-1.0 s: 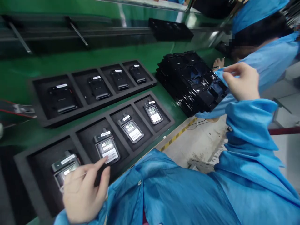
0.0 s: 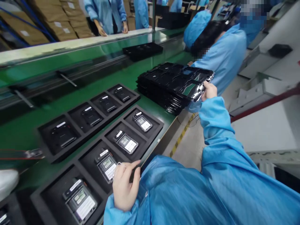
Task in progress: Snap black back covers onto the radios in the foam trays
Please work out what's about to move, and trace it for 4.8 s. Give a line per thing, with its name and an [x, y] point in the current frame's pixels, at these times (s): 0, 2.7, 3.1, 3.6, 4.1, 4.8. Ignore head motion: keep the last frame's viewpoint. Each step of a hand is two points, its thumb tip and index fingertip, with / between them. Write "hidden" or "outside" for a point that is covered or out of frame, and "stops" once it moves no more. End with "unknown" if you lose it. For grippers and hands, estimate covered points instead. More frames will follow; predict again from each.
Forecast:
empty black plastic tray: [179, 79] hidden outside outside hidden hidden
small white plastic card frames: [120, 164] [164, 160] [167, 157] [166, 155] [151, 161] [143, 141]
left hand: [137, 169]/[140, 162] [175, 168]/[175, 166] [178, 165]/[176, 164] [178, 163]/[176, 162] [163, 170]/[166, 171] [134, 157]/[138, 157]

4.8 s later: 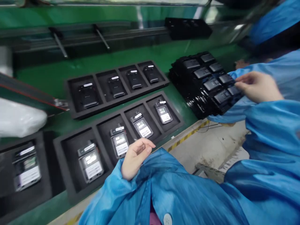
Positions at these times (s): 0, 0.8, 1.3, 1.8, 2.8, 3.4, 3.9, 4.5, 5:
black foam tray of four radios: [120, 86] [120, 86] [120, 86] [120, 86] [120, 77] [123, 64] [134, 81] stops
black back cover: [222, 96] [222, 96] [220, 95] [223, 96] [234, 101] [183, 102] [162, 111] [161, 113] [160, 114]
small white plastic card frames: [159, 133] [155, 115] [149, 119] [106, 97] [118, 78] [118, 67] [157, 130] stops
left hand: [151, 147]/[152, 148] [166, 124]/[162, 118] [164, 127]/[160, 121] [127, 111]/[120, 105] [130, 89]/[125, 86] [134, 75]/[128, 73] [171, 140]/[166, 127] [170, 138]/[166, 124] [170, 137]/[165, 124]
right hand: [234, 84]/[234, 81] [213, 98]/[225, 90] [212, 99]/[223, 90] unknown

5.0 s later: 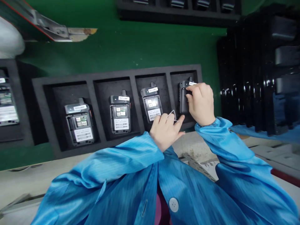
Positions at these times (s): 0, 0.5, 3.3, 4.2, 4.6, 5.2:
small white plastic card frames: [172, 116] [166, 104] [129, 107] [134, 107] stops
left hand: [183, 132]/[184, 115] [182, 121]/[177, 105] [152, 124]/[143, 105] [152, 124]/[144, 108] [153, 124]/[144, 113] [153, 124]/[145, 114]

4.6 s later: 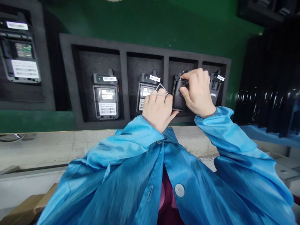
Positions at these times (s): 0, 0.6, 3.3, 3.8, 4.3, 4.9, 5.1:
black back cover: hidden hidden hidden hidden [167, 84] [145, 97] [147, 97]
small white plastic card frames: [161, 90] [162, 90] [109, 98] [120, 92] [121, 92] [123, 93] [124, 92]
left hand: [176, 110]/[169, 98] [176, 110]/[169, 99] [141, 114]/[132, 101] [147, 115]/[136, 104] stops

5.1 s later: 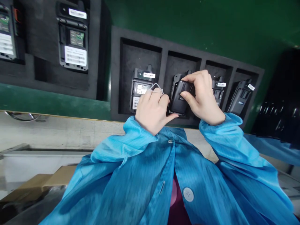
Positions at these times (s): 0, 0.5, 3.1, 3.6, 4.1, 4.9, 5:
black back cover: hidden hidden outside outside [183, 74] [138, 96] [139, 96]
small white plastic card frames: [156, 89] [156, 89] [143, 88] [76, 92] [99, 91] [105, 99] [105, 99]
left hand: [175, 115]/[166, 102] [175, 115]/[166, 102] [167, 100]/[156, 98] [122, 101]/[116, 91] [140, 114]/[127, 95] [139, 119]/[129, 100] [140, 119]/[129, 101]
right hand: [182, 93]/[182, 81] [180, 95]/[181, 80] outside unknown

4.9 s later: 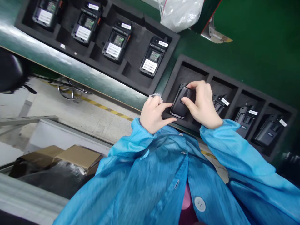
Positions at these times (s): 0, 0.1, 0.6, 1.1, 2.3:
black foam tray of four radios: [230, 111] [230, 111] [230, 111] [230, 111] [240, 116]
black back cover: [269, 133] [269, 133] [269, 133] [269, 133] [279, 136]
black back cover: [243, 124] [243, 124] [243, 124] [243, 124] [270, 132]
black back cover: [217, 108] [217, 108] [217, 108] [217, 108] [215, 115]
black back cover: [182, 102] [182, 102] [181, 103] [180, 103] [192, 106]
left hand: [177, 119]/[172, 103] [177, 120]/[172, 104] [177, 120]/[171, 103] [177, 119]/[172, 104] [159, 101]/[153, 107]
right hand: [182, 99]/[187, 88] [182, 99]/[188, 88] [183, 98]/[187, 88] [181, 99]/[183, 91] [234, 149]/[249, 144]

